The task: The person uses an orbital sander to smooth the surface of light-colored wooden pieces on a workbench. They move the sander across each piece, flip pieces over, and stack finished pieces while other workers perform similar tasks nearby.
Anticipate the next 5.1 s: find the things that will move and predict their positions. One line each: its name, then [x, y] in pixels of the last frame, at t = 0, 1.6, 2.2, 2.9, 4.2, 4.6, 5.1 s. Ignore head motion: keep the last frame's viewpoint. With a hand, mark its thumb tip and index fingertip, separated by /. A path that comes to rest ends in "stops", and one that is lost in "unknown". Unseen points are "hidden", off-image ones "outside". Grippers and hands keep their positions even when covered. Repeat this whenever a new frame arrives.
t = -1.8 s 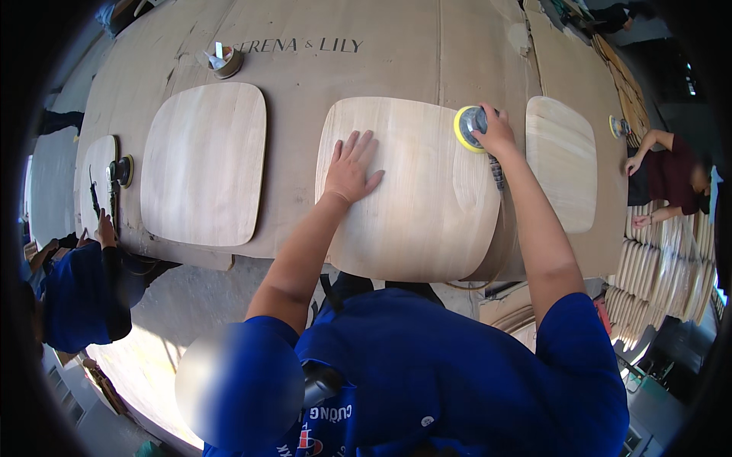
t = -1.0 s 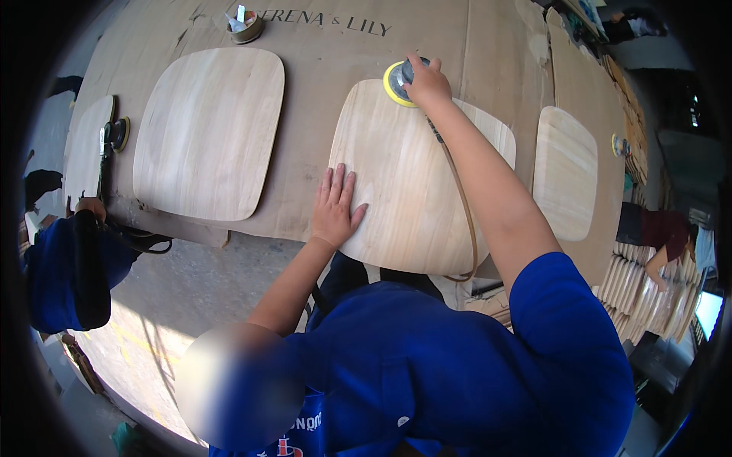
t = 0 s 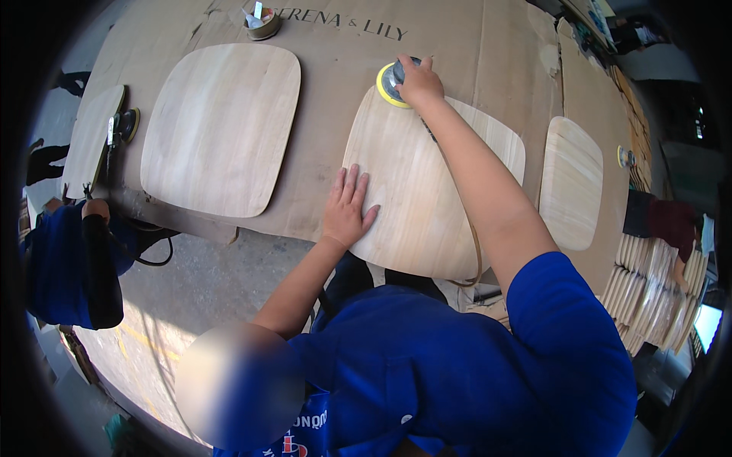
orbital sander with yellow pad: [399, 82] [370, 216] [411, 156] [426, 117] [412, 162] [420, 133] [411, 161]
left hand: [374, 207]/[365, 175] [303, 226]/[301, 214] [352, 231]/[330, 198] stops
right hand: [399, 88]/[402, 61] [386, 225]/[360, 207] [415, 167]/[409, 136] [427, 122]/[430, 93] [417, 173]/[410, 145] [423, 138]/[422, 109] [416, 171]/[409, 145]

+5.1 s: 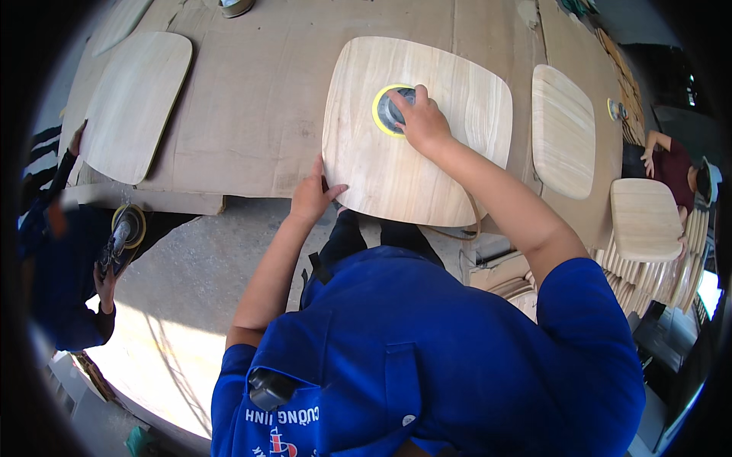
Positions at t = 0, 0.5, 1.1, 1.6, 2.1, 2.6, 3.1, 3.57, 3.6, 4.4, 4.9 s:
orbital sander with yellow pad: [396, 110] [382, 124] [457, 145] [464, 105] [455, 84] [448, 70] [441, 80] [420, 117] [430, 111] [459, 183] [410, 32]
left hand: [345, 189]/[316, 156] [341, 189]/[316, 154] [339, 189]/[312, 156] [334, 188]/[312, 154] [332, 189]/[311, 155] [335, 188]/[313, 153] [335, 188]/[312, 155] [333, 191]/[311, 156] [333, 191]/[312, 156] [334, 189]/[313, 157] [325, 188]/[303, 154]
right hand: [402, 120]/[391, 94] [392, 132]/[373, 106] [458, 156]/[456, 127] [463, 114]/[468, 87] [451, 89]/[458, 64] [448, 74]/[450, 51] [440, 87]/[441, 60] [428, 130]/[416, 105] [434, 124]/[427, 97] [461, 201]/[459, 170] [406, 59]/[430, 30]

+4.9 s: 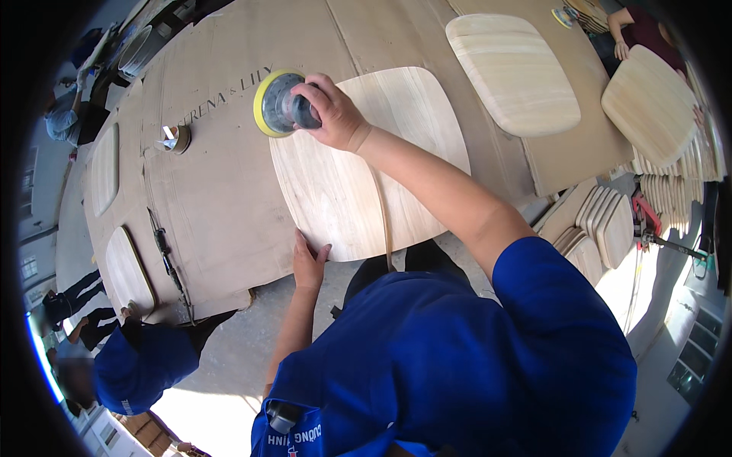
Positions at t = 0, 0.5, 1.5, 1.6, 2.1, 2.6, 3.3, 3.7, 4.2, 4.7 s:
orbital sander with yellow pad: [286, 104] [495, 159] [487, 165] [487, 165] [488, 165] [484, 168] stops
rounded square wooden panel: [369, 166] [372, 162] [292, 181] [266, 199] [209, 236] [198, 230] stops
rounded square wooden panel: [514, 74] [514, 74] [514, 74] [514, 74] [514, 74] [514, 74] [515, 77] [497, 63] [368, 40] [355, 151]
left hand: [325, 247]/[294, 229] [350, 242]/[348, 247] [243, 243]/[253, 237] [228, 269]/[238, 264] [297, 211]/[278, 193] [270, 205]/[255, 190] [460, 62]/[444, 71] [456, 36]/[439, 35] [384, 74]/[395, 29] [411, 220]/[422, 196]
right hand: [303, 123]/[293, 95] [504, 172]/[504, 136] [497, 171]/[497, 139] [497, 171]/[498, 139] [497, 171]/[502, 140] [486, 166]/[499, 141] [541, 125]/[554, 125] [532, 117]/[538, 123] [520, 54]/[440, 46] [452, 195]/[448, 187]

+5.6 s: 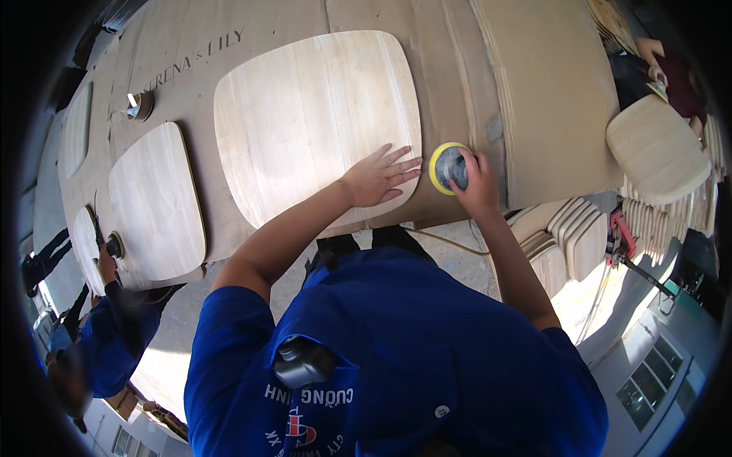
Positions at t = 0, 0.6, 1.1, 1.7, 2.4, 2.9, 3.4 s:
orbital sander with yellow pad: [452, 168] [447, 185] [427, 155] [426, 163] [392, 82] [408, 151] [379, 29]
left hand: [400, 193]/[418, 171] [379, 168]/[399, 148] unknown
right hand: [452, 181]/[461, 149] [452, 208]/[446, 177] [446, 164]/[423, 145] [442, 175]/[418, 152] [399, 92]/[392, 61] [419, 169]/[400, 140] [378, 31]/[376, 5]

